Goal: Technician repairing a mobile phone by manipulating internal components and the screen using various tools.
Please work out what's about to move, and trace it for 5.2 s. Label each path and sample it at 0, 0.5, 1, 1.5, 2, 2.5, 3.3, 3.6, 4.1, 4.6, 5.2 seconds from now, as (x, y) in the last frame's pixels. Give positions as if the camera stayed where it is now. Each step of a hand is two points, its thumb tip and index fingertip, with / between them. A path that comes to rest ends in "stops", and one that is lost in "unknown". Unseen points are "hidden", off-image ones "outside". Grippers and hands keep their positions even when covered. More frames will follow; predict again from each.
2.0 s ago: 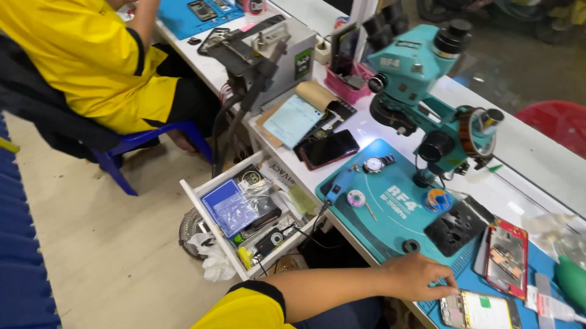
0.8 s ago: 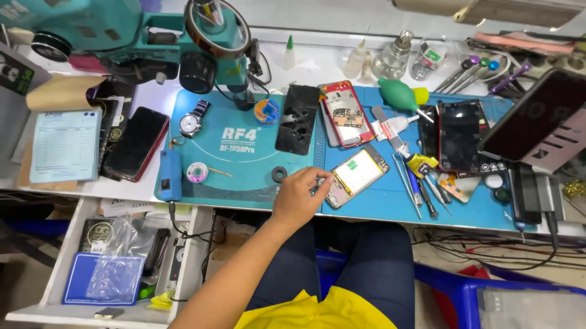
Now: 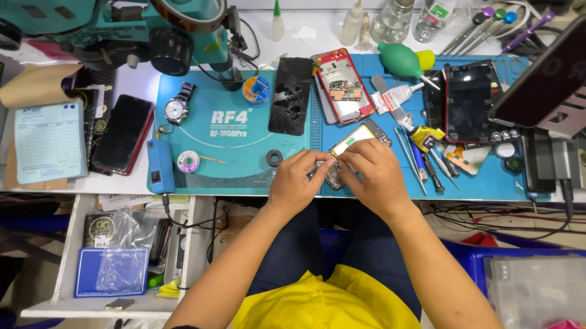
flat grey metal file with red label: (391, 102) (391, 102) (391, 102) (391, 102) (391, 102) (391, 102) (382, 104) (407, 83) (422, 92) stops
red phone frame with circuit board: (343, 86) (343, 86) (343, 86) (343, 86) (343, 86) (343, 86) (343, 86) (343, 86) (333, 88) stops
left hand: (329, 162)/(329, 160) (327, 161)/(325, 161) (318, 161)/(316, 157) (319, 162)/(316, 161) (320, 164)/(317, 163) (321, 165)/(317, 165) (322, 166)/(318, 167) (322, 167)/(318, 167) (321, 164)/(317, 166) (319, 163)/(316, 164) (309, 150)/(310, 145)
right hand: (340, 160)/(339, 158) (373, 146)/(370, 147) (466, 120)/(463, 114) (480, 140)/(478, 136) (430, 136)/(429, 134) (441, 178)/(448, 175) (397, 125)/(408, 122) (410, 104)/(416, 103) (362, 103)/(356, 101) (363, 114)/(362, 110) (361, 130)/(360, 124)

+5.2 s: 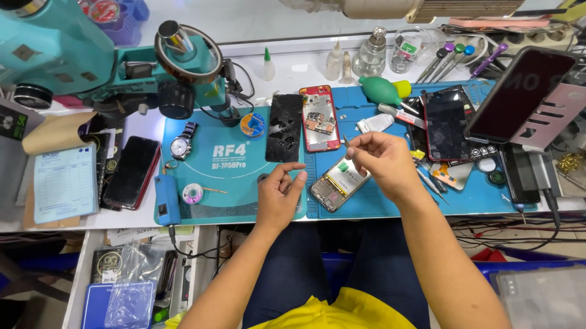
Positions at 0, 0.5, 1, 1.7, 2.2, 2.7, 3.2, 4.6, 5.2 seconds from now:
flat grey metal file with red label: (403, 115) (403, 115) (403, 115) (403, 115) (403, 115) (403, 115) (403, 115) (382, 189) (375, 204)
tiny thin metal blade: (347, 143) (315, 178) (364, 198) (362, 179) (353, 193) (357, 191) (355, 185) (362, 192) (360, 191)
left hand: (304, 174)/(304, 170) (315, 180)/(311, 177) (309, 193)/(301, 174) (317, 199)/(308, 183) (346, 205)/(342, 191) (354, 195)/(356, 192) (353, 196)/(354, 188) (358, 200)/(359, 194) (356, 201)/(356, 195)
right hand: (349, 153)/(348, 148) (318, 186)/(316, 179) (363, 208)/(363, 206) (360, 188)/(359, 187) (353, 201)/(354, 198) (393, 199)/(392, 197) (409, 151)/(412, 151) (382, 196)/(383, 197) (379, 201)/(376, 201)

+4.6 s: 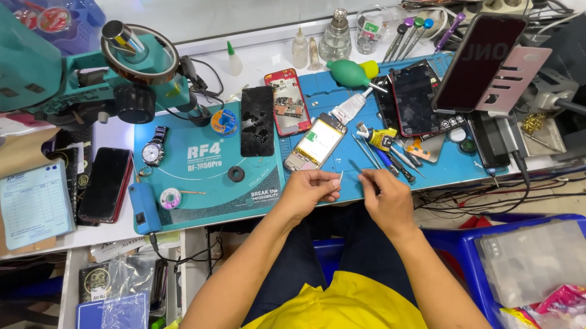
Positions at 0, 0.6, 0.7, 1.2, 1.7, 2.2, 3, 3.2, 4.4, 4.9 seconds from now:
flat grey metal file with red label: (358, 171) (352, 186) (359, 175) (353, 177) (360, 180) (344, 110) (333, 100) stops
tiny thin metal blade: (341, 176) (339, 176) (339, 178) (337, 180) (339, 183) (341, 181) (331, 187) (360, 178) (315, 192) (321, 188)
left hand: (337, 185)/(338, 178) (335, 186)/(336, 180) (335, 187)/(336, 180) (336, 186)/(335, 179) (337, 188)/(327, 174) (338, 187)/(327, 174) (335, 198)/(323, 190) (283, 180)/(268, 161) (307, 196)/(307, 198) (320, 195)/(317, 186)
right hand: (359, 177)/(360, 178) (356, 182)/(353, 183) (361, 179)/(358, 181) (357, 180)/(358, 182) (361, 181)/(358, 184) (357, 117)/(349, 113) (339, 186)/(333, 185) (358, 181)/(354, 180) (321, 189)/(326, 185) (324, 184)/(329, 179)

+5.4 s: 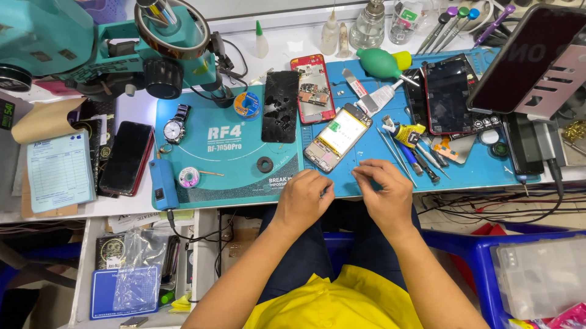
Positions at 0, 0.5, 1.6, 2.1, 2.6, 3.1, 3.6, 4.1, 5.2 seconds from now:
left hand: (331, 185)/(329, 188) (330, 183)/(327, 186) (329, 187)/(325, 190) (329, 188)/(324, 191) (330, 187)/(325, 190) (329, 188)/(325, 191) (327, 186)/(323, 188) (322, 185)/(321, 182) (316, 187)/(315, 187)
right hand: (355, 172)/(353, 170) (348, 180)/(344, 180) (347, 181)/(342, 182) (346, 182)/(341, 183) (345, 183)/(340, 185) (344, 183)/(340, 184) (372, 157)/(380, 160) (428, 226)/(437, 223) (273, 121)/(269, 102)

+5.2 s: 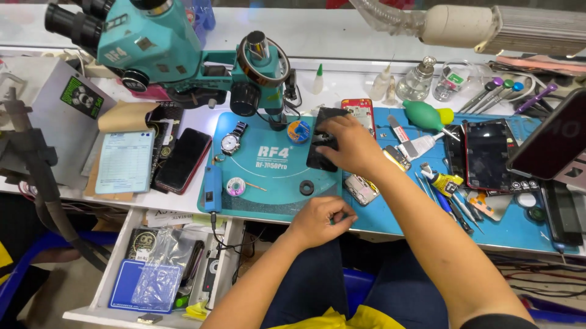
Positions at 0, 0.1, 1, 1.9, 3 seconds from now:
blue solder wire spool with orange label: (299, 132) (300, 133) (322, 96) (286, 167) (290, 172)
right hand: (322, 149)/(322, 133) (302, 149)/(304, 125) (333, 99)/(319, 85) (286, 165)/(291, 146) (317, 165)/(317, 163)

